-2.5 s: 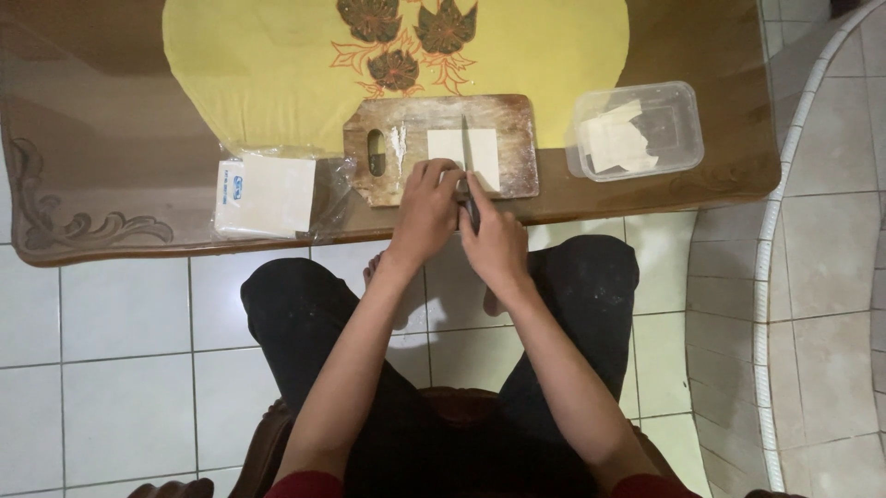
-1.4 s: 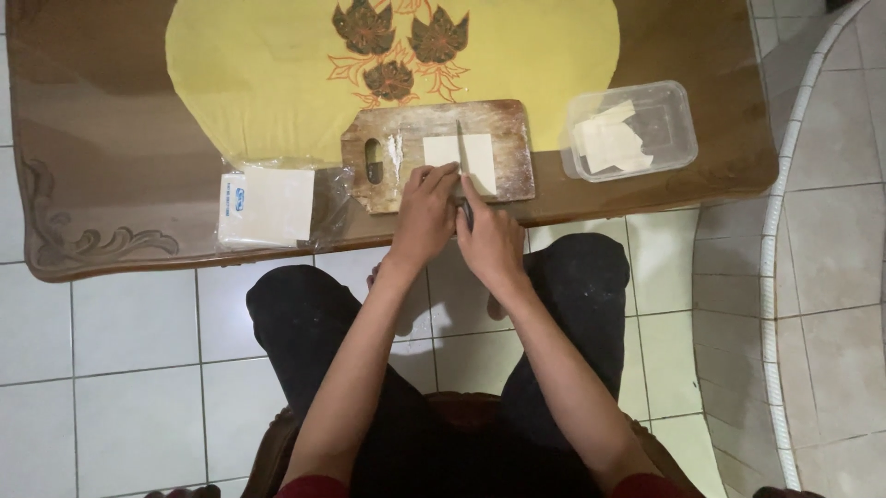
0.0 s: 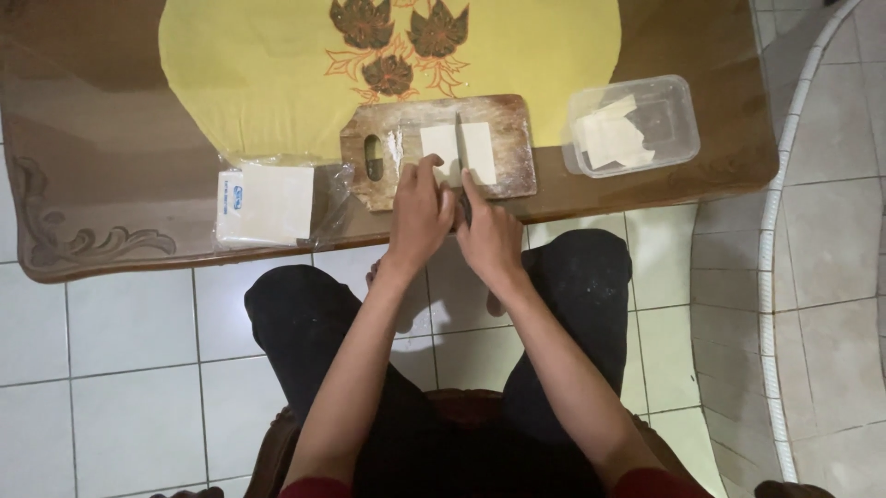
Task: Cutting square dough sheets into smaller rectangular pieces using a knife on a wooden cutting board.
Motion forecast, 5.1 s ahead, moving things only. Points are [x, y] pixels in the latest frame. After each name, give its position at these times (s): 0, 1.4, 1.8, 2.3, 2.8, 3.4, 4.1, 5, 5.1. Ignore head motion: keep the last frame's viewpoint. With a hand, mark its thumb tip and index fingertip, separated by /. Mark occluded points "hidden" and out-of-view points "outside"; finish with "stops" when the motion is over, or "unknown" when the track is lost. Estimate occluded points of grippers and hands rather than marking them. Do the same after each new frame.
left hand: [442, 187]/[441, 163] [453, 198]/[459, 169] [450, 203]/[457, 169] stops
right hand: [456, 209]/[463, 173] [464, 212]/[465, 179] [462, 213]/[464, 178] [464, 216]/[466, 179] [464, 234]/[468, 196] [464, 233]/[469, 194] [460, 226]/[467, 187] stops

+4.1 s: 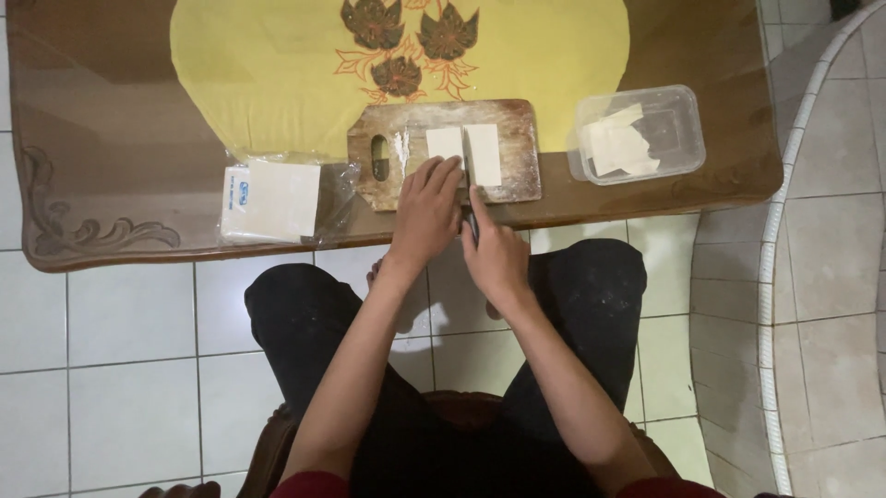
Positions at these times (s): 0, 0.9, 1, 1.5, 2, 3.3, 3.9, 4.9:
knife with dark handle: [469, 184] [470, 189] [471, 185] [475, 204] [476, 218] [513, 193] [517, 193] [477, 194]
left hand: [454, 202]/[461, 174] [453, 204]/[462, 173] [453, 206]/[462, 174] [454, 204]/[463, 176] [456, 204]/[465, 176] [450, 192]/[457, 166] [452, 193]/[459, 166] [452, 193]/[452, 148]
right hand: [464, 228]/[472, 190] [463, 239]/[471, 194] [465, 232]/[474, 189] [469, 252]/[477, 207] [471, 269]/[478, 222] [504, 228]/[515, 197] [511, 224]/[521, 193] [485, 236]/[487, 201]

